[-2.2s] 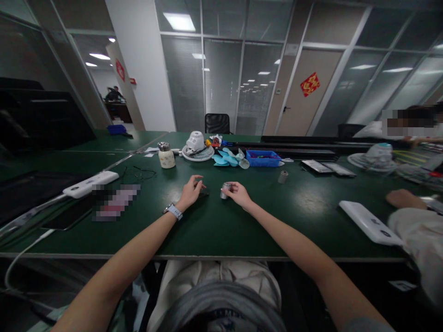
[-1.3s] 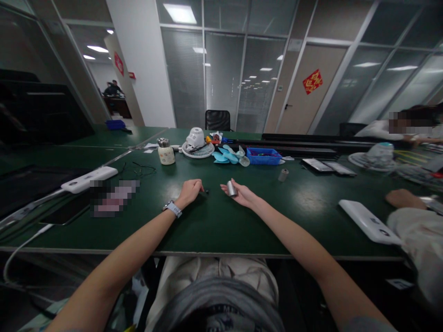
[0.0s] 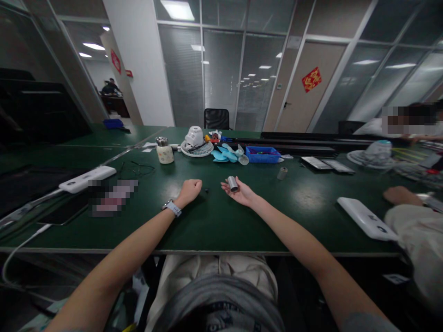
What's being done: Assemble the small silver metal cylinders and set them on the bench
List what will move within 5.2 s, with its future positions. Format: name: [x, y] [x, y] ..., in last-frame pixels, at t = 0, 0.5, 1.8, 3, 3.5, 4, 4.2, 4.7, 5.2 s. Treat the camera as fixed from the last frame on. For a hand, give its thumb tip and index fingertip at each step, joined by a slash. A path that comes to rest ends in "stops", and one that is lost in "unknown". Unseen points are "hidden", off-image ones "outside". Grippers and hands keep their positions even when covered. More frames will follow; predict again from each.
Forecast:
small silver metal cylinder: [233, 184] [229, 185] hidden hidden [299, 180] stops
small silver metal cylinder: [282, 172] [282, 172] [282, 172] [282, 172] [282, 172] [282, 172] [282, 172] [282, 172] [270, 173]
small black screw: [207, 189] [207, 189] [207, 189] hidden [297, 174] [297, 175] [297, 174] [297, 174] hidden
right hand: [236, 178]/[226, 179] [228, 182]/[226, 179] [285, 175]/[302, 167] [297, 169]/[297, 166] [298, 174]/[297, 172] [299, 174]/[299, 172] [299, 174]/[299, 172] [296, 174]/[297, 172] [280, 168]/[287, 163]

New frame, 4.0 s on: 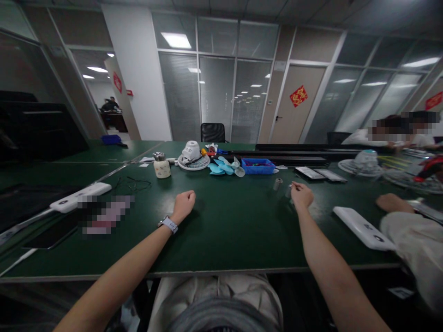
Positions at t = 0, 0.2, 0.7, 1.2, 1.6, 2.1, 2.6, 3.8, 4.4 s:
small silver metal cylinder: [278, 184] [278, 184] [278, 184] [266, 185] [257, 185] [256, 183] [219, 199] stops
left hand: [193, 195]/[191, 202] [193, 195]/[192, 202] [193, 195]/[191, 202] [193, 195]/[192, 203] [194, 196]/[193, 203] [196, 196]/[195, 204] [215, 200]/[215, 192] [207, 204]/[206, 196] [200, 193]/[200, 190]
right hand: [294, 184]/[294, 183] [294, 184]/[294, 182] [292, 185]/[292, 183] [275, 179]/[282, 174] [257, 178]/[261, 169] [251, 183]/[255, 171] [212, 206]/[214, 183] [216, 208]/[221, 198] [215, 206]/[222, 198]

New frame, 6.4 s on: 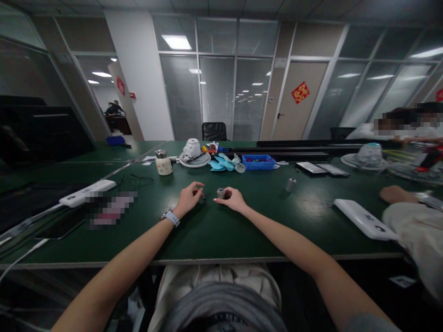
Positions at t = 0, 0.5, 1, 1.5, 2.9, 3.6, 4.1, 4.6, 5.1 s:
small silver metal cylinder: [221, 194] [226, 189] [227, 189] [228, 192] [221, 196] [265, 177] [277, 180] stops
small black screw: [204, 198] [204, 198] [204, 198] [204, 198] [204, 198] [204, 198] [204, 198] [203, 198] [269, 169]
right hand: [214, 201]/[220, 195] [225, 188]/[223, 186] [230, 185]/[225, 186] [228, 184]/[225, 188] [219, 203]/[219, 193] [260, 178]/[262, 178] [272, 179]/[281, 173] [202, 200]/[203, 197] [271, 171]/[267, 168]

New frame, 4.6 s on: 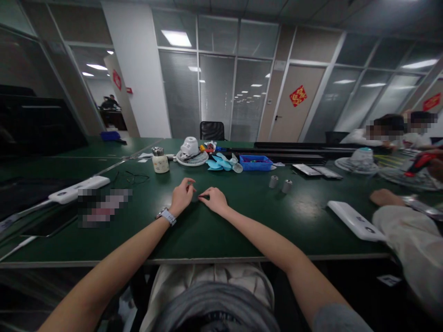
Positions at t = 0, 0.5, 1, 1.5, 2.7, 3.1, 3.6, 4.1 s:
small silver metal cylinder: [287, 186] [287, 186] hidden hidden [254, 173] [215, 195] stops
small black screw: [200, 197] [266, 170] [273, 173] [273, 175] hidden hidden hidden hidden
left hand: [191, 186]/[194, 182] [195, 188]/[197, 184] [195, 188]/[197, 184] [196, 188]/[197, 184] [200, 187]/[201, 184] [211, 193]/[214, 189] [215, 189]/[215, 189] [215, 189]/[217, 189]
right hand: [199, 200]/[199, 196] [267, 172]/[264, 169] [276, 175]/[273, 173] [276, 176]/[275, 176] [248, 173]/[255, 168] [209, 200]/[210, 191] stops

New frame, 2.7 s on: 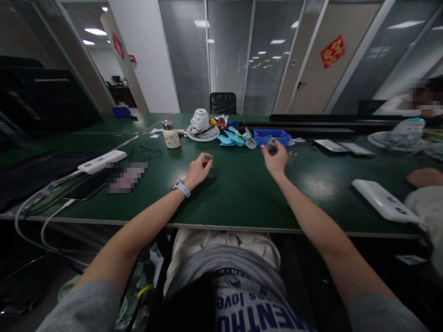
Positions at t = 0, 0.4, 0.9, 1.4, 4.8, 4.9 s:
small silver metal cylinder: [272, 146] [229, 169] [228, 168] [228, 170] [238, 166] [237, 166]
left hand: [212, 161]/[213, 158] [224, 167]/[226, 163] [228, 163]/[228, 163] [227, 163]/[230, 163] [210, 164]/[216, 164] [210, 163]/[216, 164]
right hand: [264, 147]/[272, 141] [221, 174]/[222, 166] [222, 174]/[223, 168] [222, 175]/[224, 169] [234, 162]/[236, 164] [233, 164]/[235, 165]

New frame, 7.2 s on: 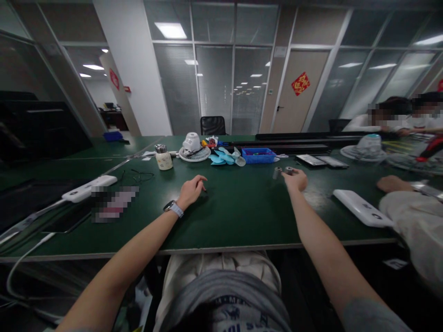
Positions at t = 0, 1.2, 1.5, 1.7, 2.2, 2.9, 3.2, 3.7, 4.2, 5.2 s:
small silver metal cylinder: [277, 172] [277, 172] [277, 172] [277, 172] [277, 172] [277, 172] [274, 171] [217, 184] stops
small black screw: [206, 190] [203, 190] [221, 181] [271, 164] [288, 170] hidden hidden hidden hidden hidden
left hand: [202, 182]/[207, 180] [198, 178]/[199, 175] [198, 178]/[200, 176] [199, 179]/[200, 177] [198, 180]/[201, 177] [201, 183]/[204, 180] [201, 184]/[204, 181] [214, 183]/[211, 173] [216, 181]/[215, 172] [201, 178]/[199, 184]
right hand: [282, 174]/[291, 170] [204, 192]/[205, 188] [223, 180]/[221, 180] [273, 163]/[272, 164] [290, 169]/[290, 170] [275, 168]/[284, 161] [270, 168]/[279, 158] [213, 188]/[215, 171] [212, 192]/[215, 184] [214, 194]/[218, 185]

